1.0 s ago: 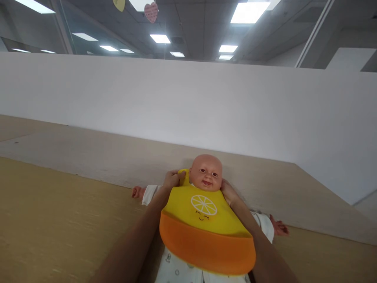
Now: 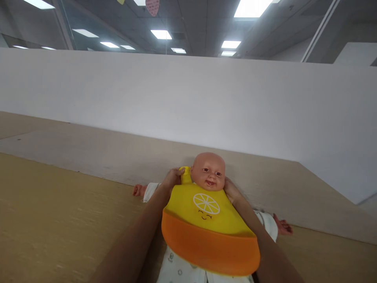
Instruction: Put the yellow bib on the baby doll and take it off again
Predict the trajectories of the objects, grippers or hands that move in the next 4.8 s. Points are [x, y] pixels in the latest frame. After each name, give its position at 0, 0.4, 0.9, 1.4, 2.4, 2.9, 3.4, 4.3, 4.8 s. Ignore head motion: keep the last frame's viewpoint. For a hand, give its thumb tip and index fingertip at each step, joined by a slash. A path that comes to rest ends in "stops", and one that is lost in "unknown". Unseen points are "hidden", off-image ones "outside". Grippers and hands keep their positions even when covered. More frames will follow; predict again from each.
left hand: [188, 172]/[190, 172] [191, 175]/[191, 175] [190, 172]/[191, 174] [193, 172]/[191, 177] [190, 175]/[187, 174] [191, 171]/[189, 171] [184, 171]/[192, 164] [190, 170]/[194, 171] [190, 170]/[192, 175]
right hand: [212, 178]/[205, 176] [213, 177]/[206, 177] [212, 178]/[204, 176] [212, 177]/[206, 177] [214, 177]/[207, 177] [213, 176]/[208, 178] [213, 176]/[209, 176] [216, 176]/[211, 170] [218, 176]/[212, 173]

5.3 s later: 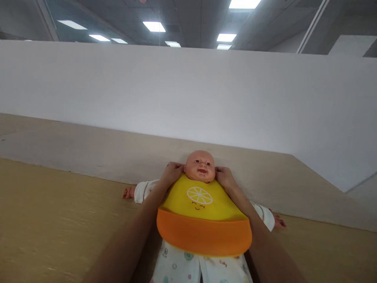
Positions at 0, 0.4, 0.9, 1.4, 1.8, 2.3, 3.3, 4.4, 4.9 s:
yellow bib with orange pocket: [202, 213] [201, 213] [201, 210] [198, 207] [197, 209] [197, 207] [200, 201] stops
left hand: [183, 168]/[184, 175] [183, 170]/[181, 176] [182, 169]/[184, 174] [184, 170]/[185, 174] [184, 169]/[185, 175] [183, 171]/[185, 171] [172, 182]/[175, 184] outside unknown
right hand: [214, 175]/[207, 175] [214, 176]/[207, 176] [213, 176]/[208, 177] [213, 177]/[207, 177] [214, 175]/[208, 174] [216, 176]/[211, 176] [229, 194]/[223, 190] outside unknown

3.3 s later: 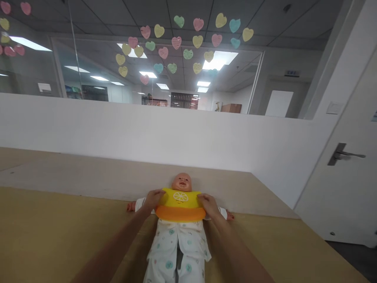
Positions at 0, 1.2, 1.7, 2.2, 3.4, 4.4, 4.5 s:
baby doll in white pajamas: [180, 221] [180, 221] [180, 221] [180, 221] [180, 221] [180, 229] [180, 229]
left hand: [163, 195]/[165, 196] outside outside outside outside [172, 183]/[174, 189] [173, 183]/[175, 189]
right hand: [200, 199]/[197, 198] outside/[218, 279] unknown

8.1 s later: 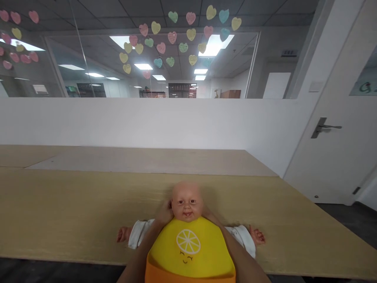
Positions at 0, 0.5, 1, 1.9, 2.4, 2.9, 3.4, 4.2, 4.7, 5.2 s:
left hand: [182, 210]/[184, 206] [181, 210]/[185, 208] [177, 204]/[183, 199] [177, 204]/[182, 200] [178, 206]/[182, 204] [177, 206]/[182, 205] [176, 207]/[180, 202] [172, 198]/[170, 195] [171, 202]/[168, 195] [171, 203]/[165, 185]

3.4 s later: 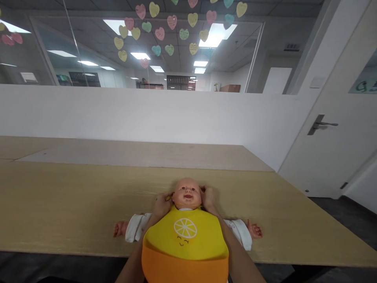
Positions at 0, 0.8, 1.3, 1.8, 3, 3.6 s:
yellow bib with orange pocket: [185, 245] [187, 241] [187, 241] [187, 241] [264, 180] [258, 205]
left hand: [174, 201]/[178, 195] [170, 192]/[168, 189] [170, 196]/[166, 189] [170, 197]/[163, 179] [167, 193]/[168, 191] [168, 194]/[168, 191]
right hand: [198, 189]/[197, 193] [195, 188]/[196, 186] [168, 191]/[166, 192] [167, 191]/[164, 191] [261, 141]/[265, 141] [287, 190]/[286, 189]

